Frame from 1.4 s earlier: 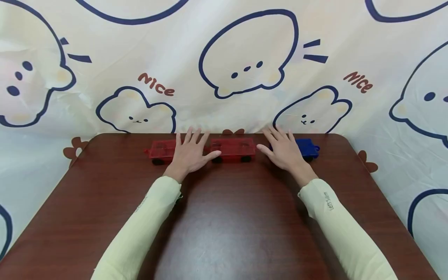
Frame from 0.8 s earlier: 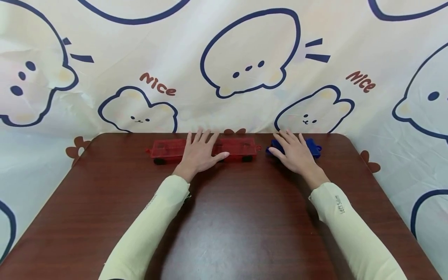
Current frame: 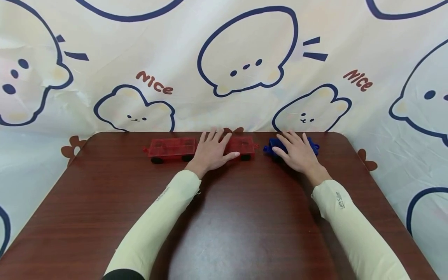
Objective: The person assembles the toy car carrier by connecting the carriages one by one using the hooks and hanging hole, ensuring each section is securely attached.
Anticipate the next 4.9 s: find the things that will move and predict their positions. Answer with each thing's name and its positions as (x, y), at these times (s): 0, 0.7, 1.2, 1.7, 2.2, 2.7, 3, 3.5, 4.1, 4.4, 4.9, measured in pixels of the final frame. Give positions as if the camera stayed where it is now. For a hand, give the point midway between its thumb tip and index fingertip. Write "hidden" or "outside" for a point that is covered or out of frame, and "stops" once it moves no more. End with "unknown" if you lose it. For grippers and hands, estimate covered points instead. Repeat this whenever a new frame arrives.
left hand: (230, 143) (237, 144) stops

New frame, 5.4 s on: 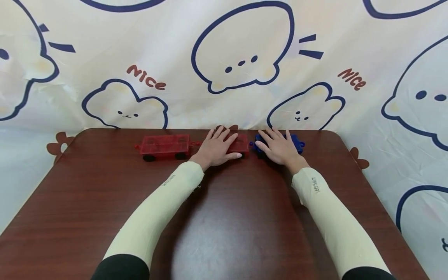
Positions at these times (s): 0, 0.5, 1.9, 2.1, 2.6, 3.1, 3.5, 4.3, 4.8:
left hand: (235, 144) (232, 142) (199, 139) (193, 141) (187, 146) (182, 145) (177, 144) unknown
right hand: (253, 136) (244, 134) (220, 136) (219, 137) (214, 139) (211, 140) (208, 141) unknown

